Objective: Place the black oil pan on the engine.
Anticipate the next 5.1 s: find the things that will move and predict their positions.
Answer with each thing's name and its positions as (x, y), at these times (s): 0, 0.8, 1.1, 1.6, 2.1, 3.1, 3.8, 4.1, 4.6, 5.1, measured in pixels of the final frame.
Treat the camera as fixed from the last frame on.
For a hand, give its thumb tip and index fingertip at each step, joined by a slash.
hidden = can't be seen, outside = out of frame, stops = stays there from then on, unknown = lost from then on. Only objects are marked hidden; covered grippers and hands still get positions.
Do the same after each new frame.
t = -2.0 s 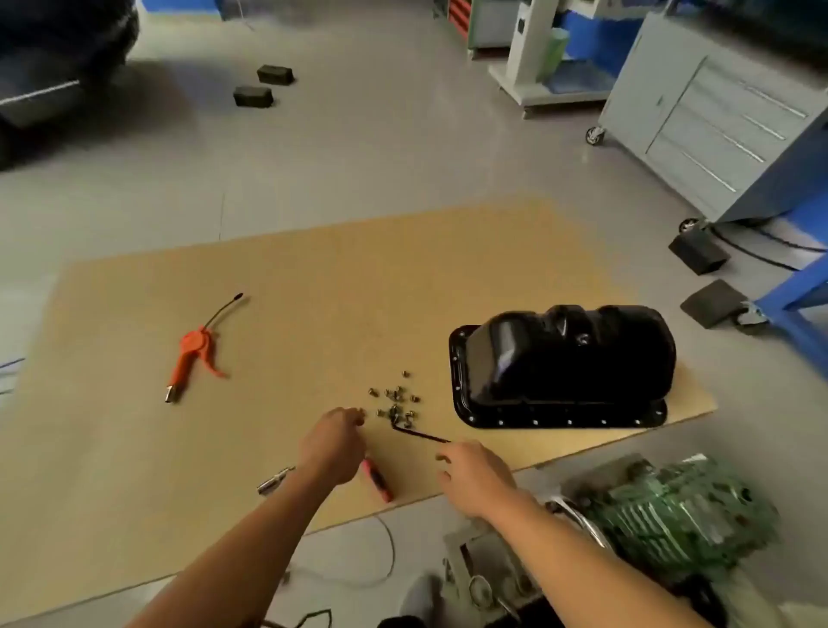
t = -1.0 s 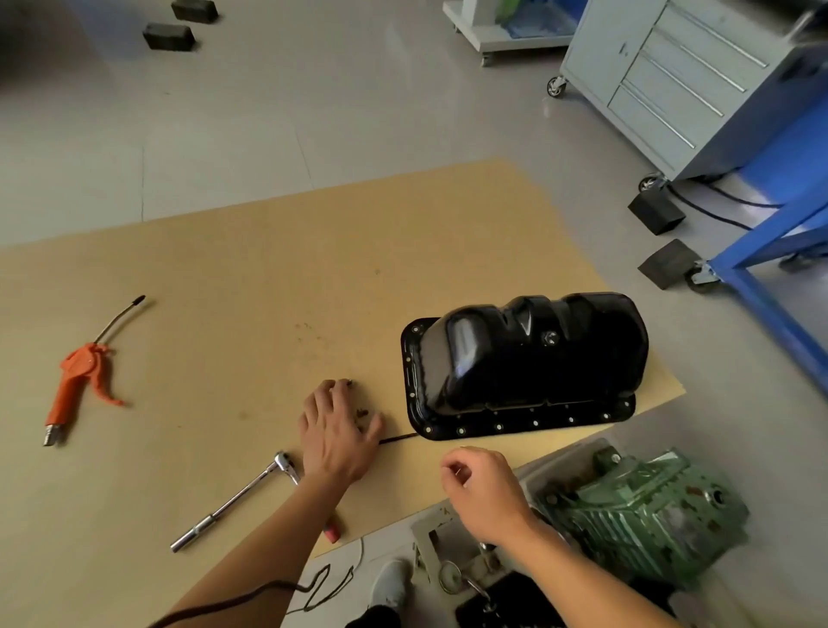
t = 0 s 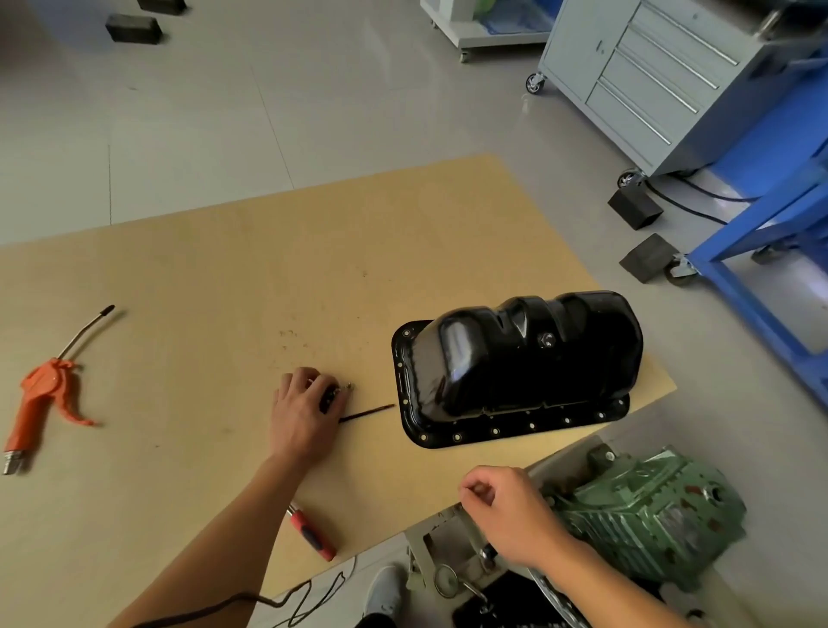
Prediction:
black oil pan: (517, 369) (521, 369) (522, 362) (540, 350) (527, 332) outside hidden outside outside outside
black hex key: (364, 413) (342, 419) stops
left hand: (345, 389)/(334, 390) (495, 410)/(438, 314) (477, 418)/(444, 302) (491, 402)/(459, 292) (432, 305)/(433, 303) (782, 169)/(731, 184) unknown
right hand: (462, 491)/(454, 501) (644, 326)/(668, 335) (609, 319)/(608, 330) (626, 297)/(633, 310) (626, 276)/(628, 262) outside unknown

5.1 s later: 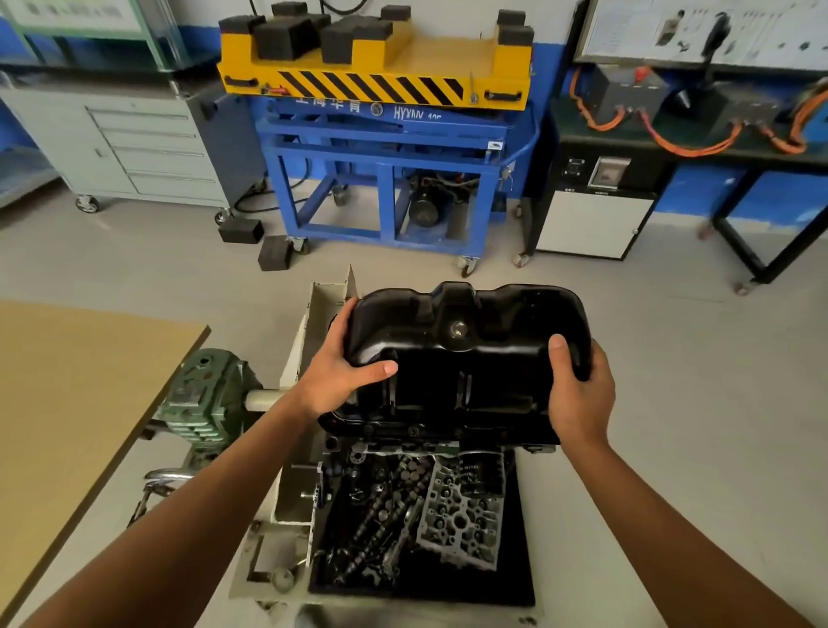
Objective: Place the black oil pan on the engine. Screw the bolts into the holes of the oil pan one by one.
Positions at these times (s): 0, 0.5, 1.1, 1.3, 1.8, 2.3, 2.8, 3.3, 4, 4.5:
black oil pan: (455, 365) (463, 361) (455, 361) (453, 359) (449, 359) (456, 359) (481, 369) stops
left hand: (395, 370)/(367, 301) (399, 368)/(363, 300) (398, 367)/(363, 299) (397, 366)/(363, 299) (399, 367)/(365, 299) (389, 370)/(355, 304) (289, 355)/(283, 327) outside outside outside
right hand: (559, 335)/(559, 333) (561, 334)/(561, 330) (559, 333)/(559, 330) (559, 334)/(559, 333) (560, 335)/(558, 334) (557, 331)/(581, 316) (343, 331)/(343, 314) outside outside outside

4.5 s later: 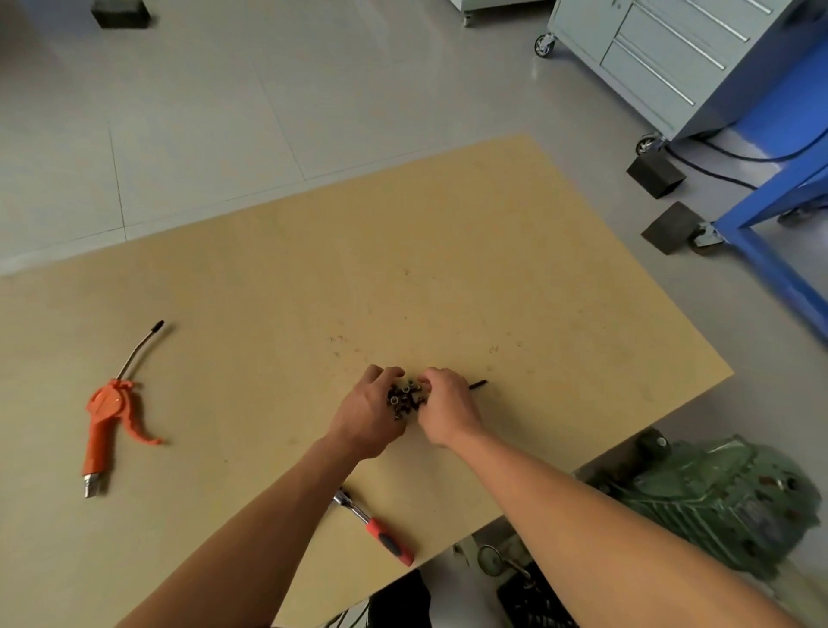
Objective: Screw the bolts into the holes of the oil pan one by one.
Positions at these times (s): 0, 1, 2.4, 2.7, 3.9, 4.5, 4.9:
bunch of small bolts: (405, 399) (417, 398) (309, 392) (268, 429) (617, 443) outside outside
left hand: (403, 419)/(400, 371) (423, 402)/(421, 385) (317, 371)/(310, 374) (280, 410)/(272, 417) (631, 407)/(647, 443) outside unknown
right hand: (425, 403)/(420, 377) (445, 392)/(426, 350) (342, 478)/(355, 460) (318, 473)/(333, 476) (642, 433)/(629, 423) outside unknown

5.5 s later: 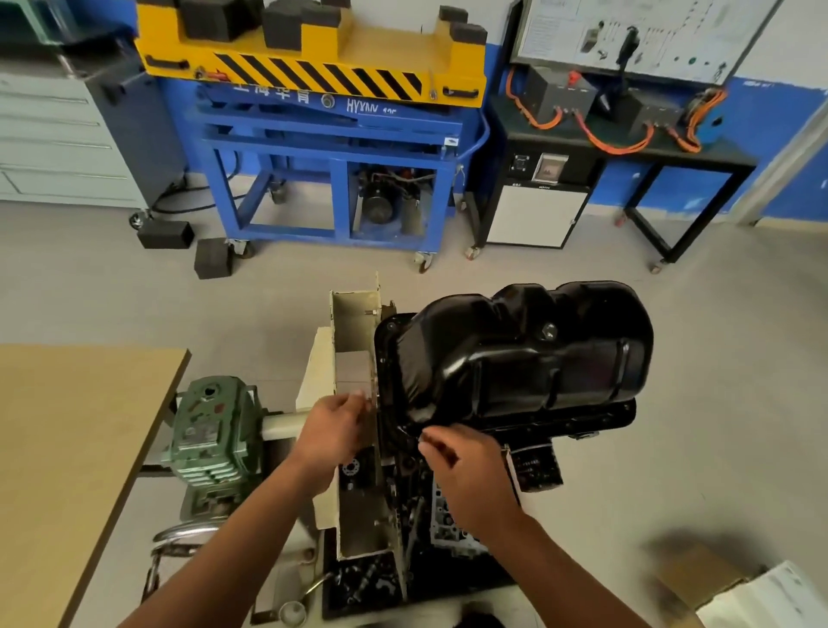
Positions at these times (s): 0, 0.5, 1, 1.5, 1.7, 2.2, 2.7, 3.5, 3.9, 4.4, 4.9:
left hand: (361, 390)/(372, 415) (376, 397)/(386, 427) (391, 409)/(393, 425) (389, 408)/(390, 433) stops
right hand: (422, 440)/(418, 432) (401, 441)/(403, 446) (402, 442)/(403, 448) (411, 435)/(408, 449) (400, 428)/(408, 441) (406, 441)/(402, 432) (405, 431)/(411, 441) (394, 443)/(400, 437) (409, 435)/(411, 448) (407, 439)/(409, 449) (394, 437)/(404, 438)

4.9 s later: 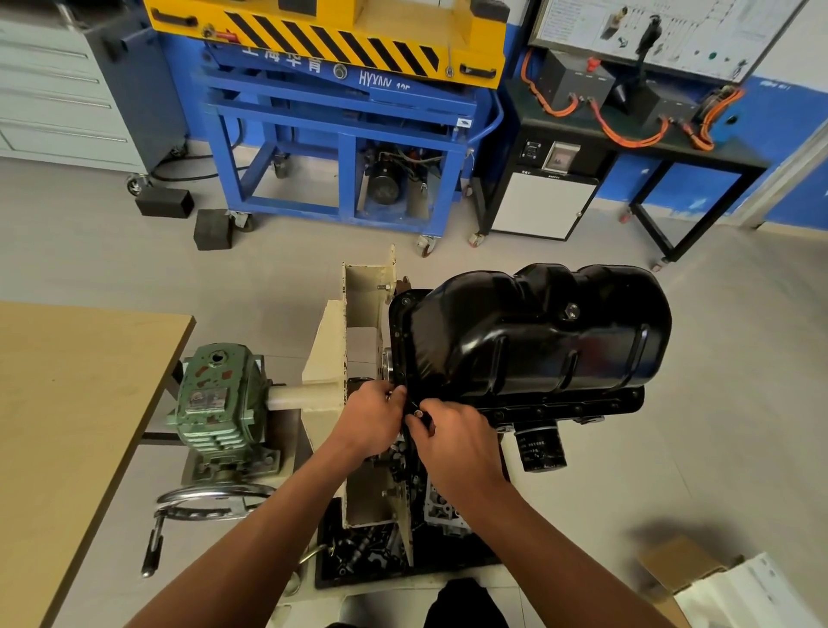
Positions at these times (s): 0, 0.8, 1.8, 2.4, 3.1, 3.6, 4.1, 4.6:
bunch of small bolts: hidden hidden hidden hidden hidden hidden (447, 320) (633, 212)
left hand: (401, 383)/(403, 408) (402, 383)/(403, 412) (401, 380)/(401, 409) (400, 382)/(399, 411) (399, 381)/(400, 410) (389, 381)/(398, 409) (465, 280)/(496, 311) (661, 179)/(694, 199)
right hand: (407, 410)/(416, 412) (413, 416)/(409, 403) (420, 413)/(414, 407) (413, 419)/(411, 408) (413, 408)/(420, 415) (409, 404)/(417, 413) (468, 298)/(455, 302) (648, 200)/(641, 196)

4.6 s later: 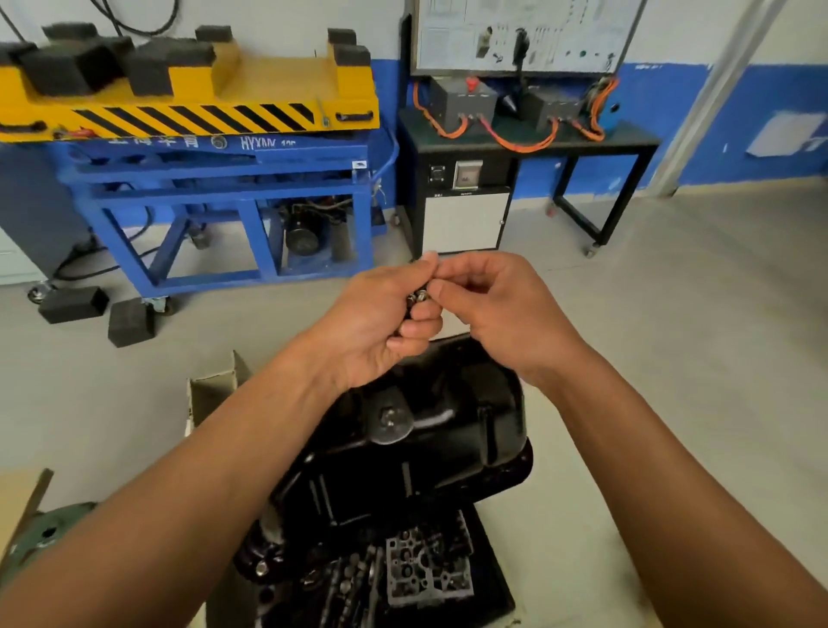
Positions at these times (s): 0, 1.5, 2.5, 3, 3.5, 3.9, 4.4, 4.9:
bunch of small bolts: (413, 303) (436, 309) stops
small metal bolt: (426, 291) (472, 339) (474, 339) (474, 336) (473, 335) (471, 337) (478, 351) (478, 353)
left hand: (436, 258)/(464, 282) (441, 291)/(455, 295) stops
right hand: (429, 285)/(422, 280) (478, 337)/(475, 337) (479, 339)/(476, 339) (479, 335)/(475, 336) (478, 333)/(475, 334) (475, 336)/(473, 335) (480, 347)/(474, 349) (480, 350)/(474, 350)

